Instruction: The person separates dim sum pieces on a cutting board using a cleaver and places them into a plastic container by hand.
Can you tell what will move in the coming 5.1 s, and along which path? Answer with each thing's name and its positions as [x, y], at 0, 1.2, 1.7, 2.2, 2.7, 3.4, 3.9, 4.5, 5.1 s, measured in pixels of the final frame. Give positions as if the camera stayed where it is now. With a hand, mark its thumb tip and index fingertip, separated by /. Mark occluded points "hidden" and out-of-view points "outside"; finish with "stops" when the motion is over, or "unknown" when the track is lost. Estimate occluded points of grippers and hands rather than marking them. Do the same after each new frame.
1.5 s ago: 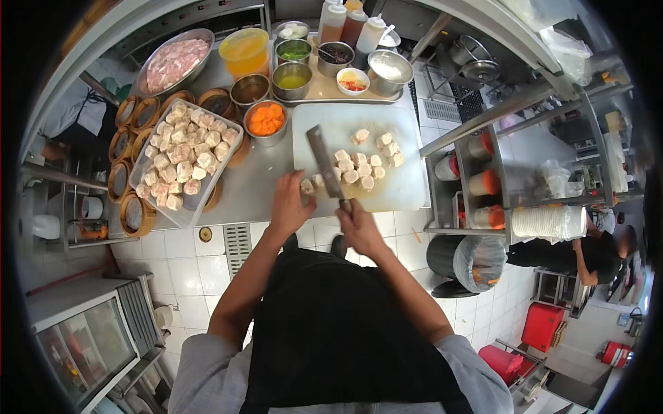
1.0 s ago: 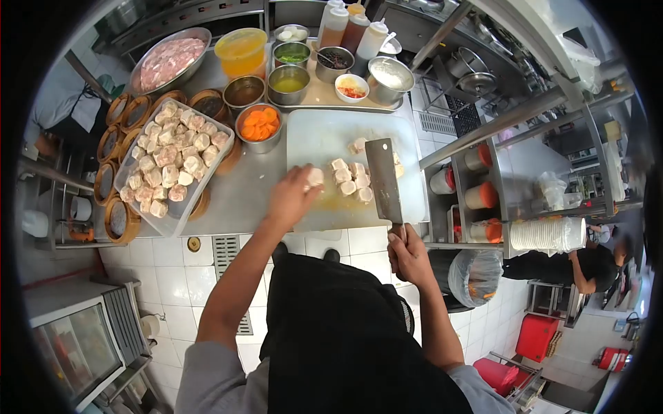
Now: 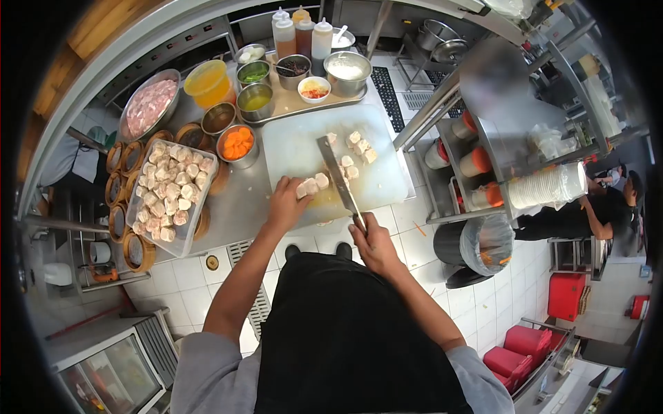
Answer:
cleaver with wooden handle: [339, 178] [305, 162] [303, 171] [357, 170] [369, 165] [338, 149] [324, 164] [326, 167] [372, 167]
row of stuck dim sum pieces: [312, 185] [302, 188] [299, 190] [294, 166] hidden hidden hidden hidden hidden
row of stuck dim sum pieces: [336, 173] [336, 173] [336, 173] [336, 173] [336, 173] [325, 190] [318, 192] [319, 187] [268, 168]
left hand: [309, 200]/[302, 181] [302, 202]/[291, 187] [304, 201]/[291, 180] [302, 174]/[293, 158] [229, 166]/[229, 143] [318, 203]/[312, 190] [315, 206]/[305, 188] [322, 204]/[310, 178] [276, 176]/[263, 159]
right hand: [351, 227]/[358, 218] [318, 205]/[327, 198] [317, 208]/[325, 206] [360, 210]/[362, 215] [374, 206]/[374, 212] [344, 207]/[355, 196] [335, 208]/[343, 202] [338, 210]/[345, 207] [375, 208]/[377, 215]

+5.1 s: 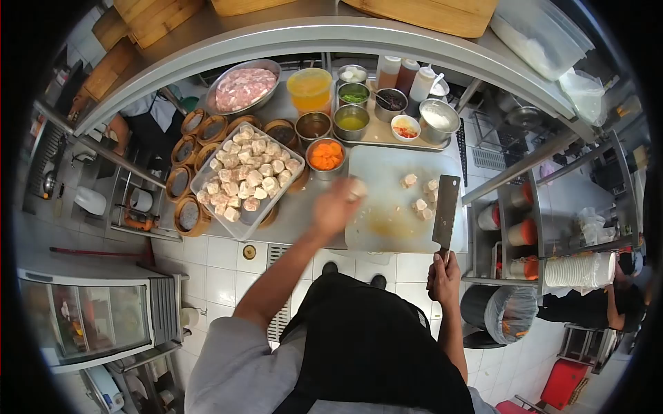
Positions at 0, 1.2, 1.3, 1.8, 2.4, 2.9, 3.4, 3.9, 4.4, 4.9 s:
cleaver with wooden handle: [444, 217] [422, 200] [428, 188] [441, 201] [449, 212] [457, 224] [437, 241] [451, 238] [428, 225] [409, 197]
pair of dim sum pieces: [423, 209] [408, 219] [408, 220] hidden hidden hidden hidden hidden hidden hidden
row of stuck dim sum pieces: [433, 188] [433, 188] [433, 188] [433, 188] [433, 188] [433, 188] [433, 188] [433, 188] [410, 208] [404, 212]
left hand: [360, 199]/[353, 180] [398, 230]/[397, 215] [398, 231]/[396, 216] [414, 228]/[417, 203] [317, 162]/[309, 155] [414, 192]/[418, 175] [272, 147]/[267, 140] [417, 194]/[436, 177] [405, 216]/[403, 199] [395, 224]/[397, 206]
right hand: [437, 254]/[435, 260] [422, 245]/[430, 240] [423, 239]/[432, 233] [434, 239]/[436, 242] [443, 250]/[441, 255] [453, 262]/[450, 266] [435, 274]/[433, 280] [451, 277]/[448, 280] [431, 267]/[433, 268] [413, 234]/[420, 233]

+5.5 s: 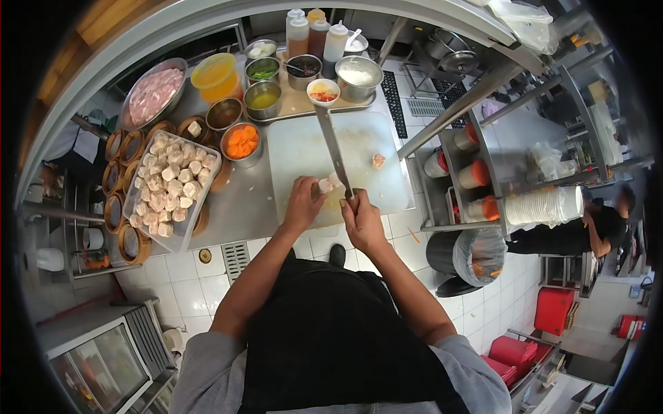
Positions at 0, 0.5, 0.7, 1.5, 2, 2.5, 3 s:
cleaver with wooden handle: [333, 150] [341, 159] [353, 150] [321, 148] [334, 161] stops
clear plastic container of dim sum: [171, 189] [171, 189] [171, 189] [171, 189] [168, 191] [171, 190] [203, 202]
left hand: [323, 197]/[317, 181] [323, 194]/[320, 173] [334, 193]/[339, 171] [172, 220]/[152, 208] [150, 238]/[149, 237] [145, 229]/[153, 229] [159, 244]/[171, 242]
right hand: [341, 203]/[351, 198] [348, 203]/[356, 202] [360, 191]/[369, 183] [313, 162]/[317, 148] [206, 154]/[204, 145] [208, 155]/[210, 148] [267, 190]/[271, 183]

